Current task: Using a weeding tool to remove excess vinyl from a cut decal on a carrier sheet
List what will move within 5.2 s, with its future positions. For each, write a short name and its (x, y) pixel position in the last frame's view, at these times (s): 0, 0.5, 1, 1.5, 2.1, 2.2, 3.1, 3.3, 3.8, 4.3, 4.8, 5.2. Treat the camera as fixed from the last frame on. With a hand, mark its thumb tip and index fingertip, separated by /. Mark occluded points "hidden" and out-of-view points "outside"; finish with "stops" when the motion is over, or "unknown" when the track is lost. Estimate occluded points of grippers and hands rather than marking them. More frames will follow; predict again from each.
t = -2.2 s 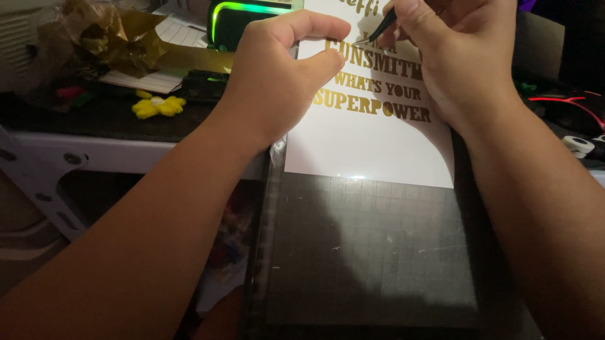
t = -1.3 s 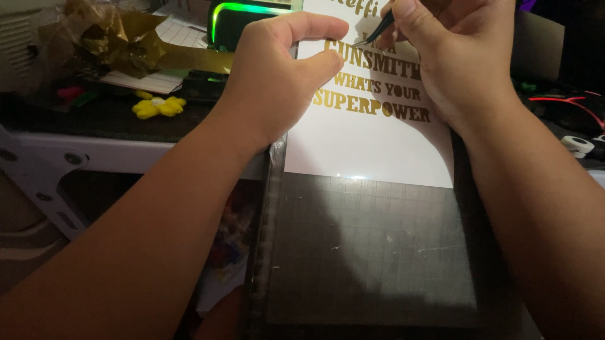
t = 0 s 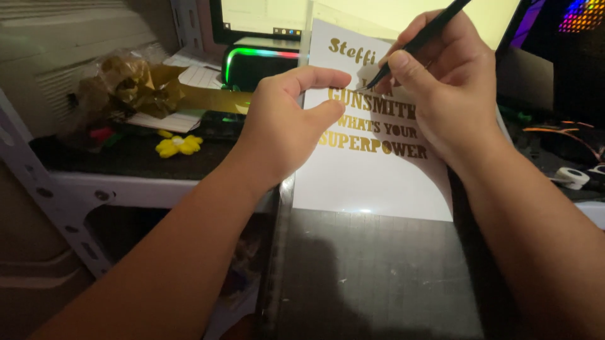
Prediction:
black curved tweezers: (416, 42) (434, 32) (432, 30) (434, 32) (382, 81) (389, 74) (430, 36) (430, 36) (430, 35) (426, 38) (433, 34) (426, 35)
left hand: (337, 104)/(350, 84) (341, 105)/(352, 85) (343, 103)/(353, 83) outside (230, 5)/outside (205, 83)/(230, 54) (340, 43)/outside (340, 81)/(290, 33) (343, 97)/(313, 60) (323, 66)/(338, 79) (315, 63)/(340, 86) (316, 63)/(338, 91)
right hand: (389, 53)/(407, 41) (399, 49)/(414, 38) (396, 51)/(411, 40) (402, 48)/(417, 40) (400, 69)/(399, 66) (401, 56)/(393, 69) (401, 51)/(410, 42) (401, 52)/(410, 43) (409, 47)/(419, 36) (402, 51)/(413, 43) (404, 52)/(417, 43) (398, 51)/(410, 40)

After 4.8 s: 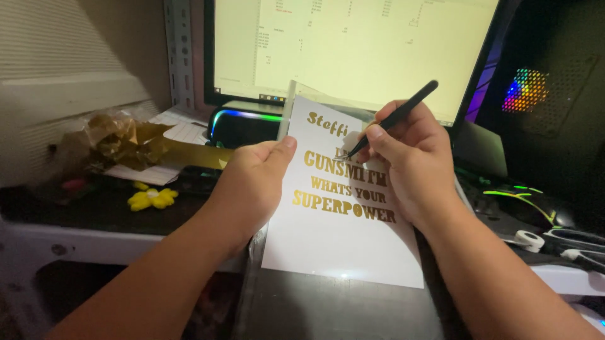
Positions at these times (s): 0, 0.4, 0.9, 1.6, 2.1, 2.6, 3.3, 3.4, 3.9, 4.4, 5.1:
black curved tweezers: (392, 119) (386, 119) (382, 121) (384, 121) (384, 121) (390, 119) (328, 24) (239, 24) (190, 41) (463, 121) (466, 142)
cutting mat with gold-lettered decal sheet: (343, 248) (342, 250) (342, 248) (343, 249) (343, 249) (343, 249) (336, 257) (333, 260) (338, 255) stops
left hand: (290, 138)/(314, 156) (291, 138)/(312, 161) (291, 138)/(310, 167) (293, 139)/(310, 170) (293, 139)/(311, 169) (292, 139)/(313, 160) (285, 144)/(300, 168) (285, 145)/(297, 169) (279, 146)/(297, 166) (283, 140)/(309, 155) (288, 141)/(312, 155)
right hand: (369, 131)/(379, 125) (363, 131)/(373, 123) (359, 132)/(370, 124) (359, 132)/(370, 124) (360, 131)/(371, 124) (367, 128)/(377, 123) (298, 41)/(323, 16) (213, 50)/(227, 22) (167, 72)/(171, 41) (444, 122)/(453, 116) (445, 152)/(455, 140)

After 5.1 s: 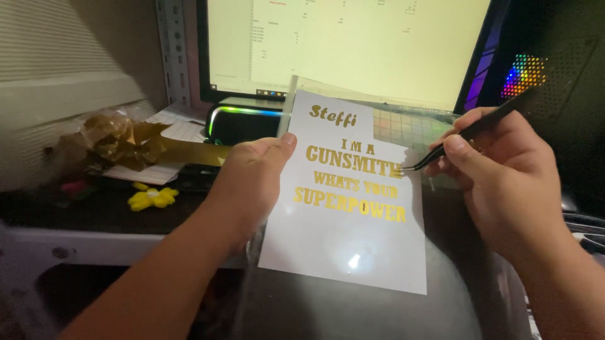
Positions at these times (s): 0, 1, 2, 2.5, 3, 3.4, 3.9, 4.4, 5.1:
black curved tweezers: (471, 130) (476, 149) (465, 185) (461, 186) (463, 185) (464, 187) (468, 187) (476, 182) (471, 183)
right hand: (450, 141)/(460, 129) (443, 158)/(463, 145) (429, 182)/(443, 180) (424, 181)/(435, 185) (429, 180)/(442, 181) (426, 182)/(438, 186) (431, 179)/(446, 183) (431, 178)/(452, 179) (435, 180)/(455, 179)

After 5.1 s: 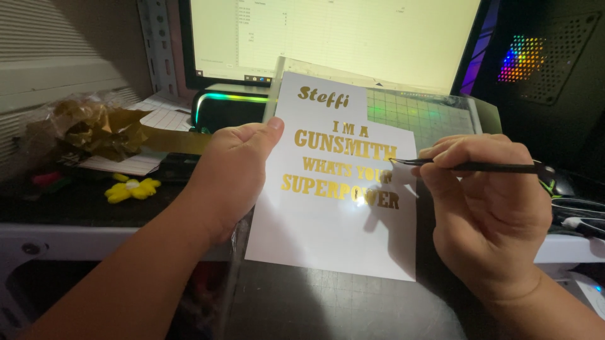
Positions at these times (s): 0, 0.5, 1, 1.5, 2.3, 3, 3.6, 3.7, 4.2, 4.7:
black curved tweezers: (468, 166) (480, 159) (548, 84) outside (511, 127) (519, 136) (517, 139) (516, 139) (505, 139) (505, 138)
cutting mat with gold-lettered decal sheet: (337, 236) (336, 236) (341, 238) (349, 238) (337, 244) (342, 244) stops
left hand: (279, 120)/(310, 144) (280, 120)/(311, 142) (275, 119)/(298, 138) (284, 137)/(293, 142) (264, 117)/(294, 140) (447, 142)/(417, 154) (160, 58)/(137, 58) (63, 71)/(52, 73) (87, 88)/(89, 102) (73, 70)/(98, 74)
right hand: (430, 164)/(451, 162) (437, 162)/(461, 153) (505, 83)/(539, 79) (73, 10)/outside (504, 111)/(500, 115) (505, 126)/(507, 130) (505, 127)/(501, 135) (503, 127)/(503, 135) (493, 129)/(497, 134) (491, 130)/(494, 135)

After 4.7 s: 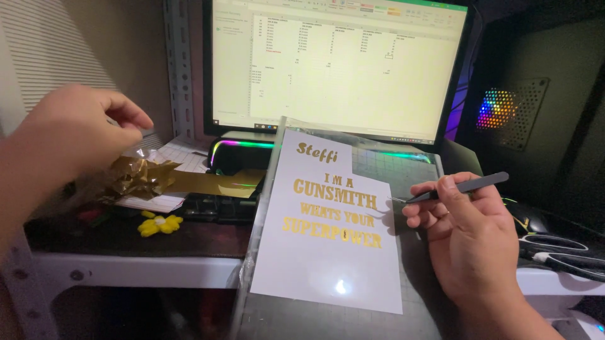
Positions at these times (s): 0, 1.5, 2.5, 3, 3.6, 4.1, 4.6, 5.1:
black curved tweezers: (454, 188) (448, 190) (442, 182) (435, 187) (404, 179) (409, 185) (409, 184) (416, 184)
left hand: (130, 133)/(146, 133) (174, 134)/(174, 140) (275, 181)/(286, 211) (273, 187)/(266, 220) (272, 188)/(273, 219) (270, 186)/(283, 208) (312, 208)/(281, 207) (299, 187)/(300, 193)
right hand: (443, 181)/(446, 185) (431, 184)/(442, 186) (429, 177)/(439, 176) (397, 193)/(420, 184) (372, 187)/(387, 180) (384, 186)/(395, 187) (386, 187)/(396, 184) (394, 185)/(403, 184)

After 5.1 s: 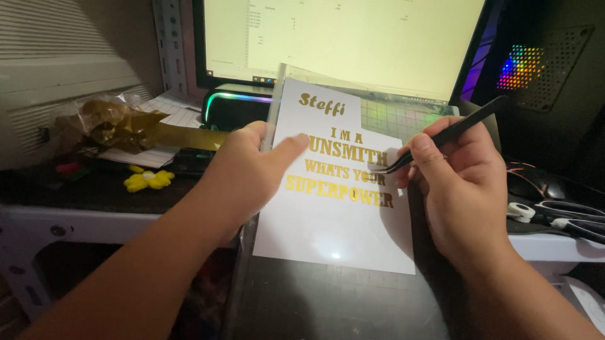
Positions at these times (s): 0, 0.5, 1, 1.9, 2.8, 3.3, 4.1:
black curved tweezers: (444, 136) (437, 137) (447, 134) (533, 144) (467, 163) (466, 163) (463, 166)
left hand: (304, 137)/(304, 146) (280, 120)/(295, 134) (278, 122)/(291, 132) (277, 126)/(281, 131) (278, 126)/(296, 132) (275, 125)/(291, 127) (276, 124)/(296, 130)
right hand: (417, 138)/(428, 136) (409, 141)/(422, 140) (421, 133)/(428, 136) (499, 125)/(508, 150) (429, 166)/(443, 161) (424, 168)/(440, 158) (418, 172)/(439, 165)

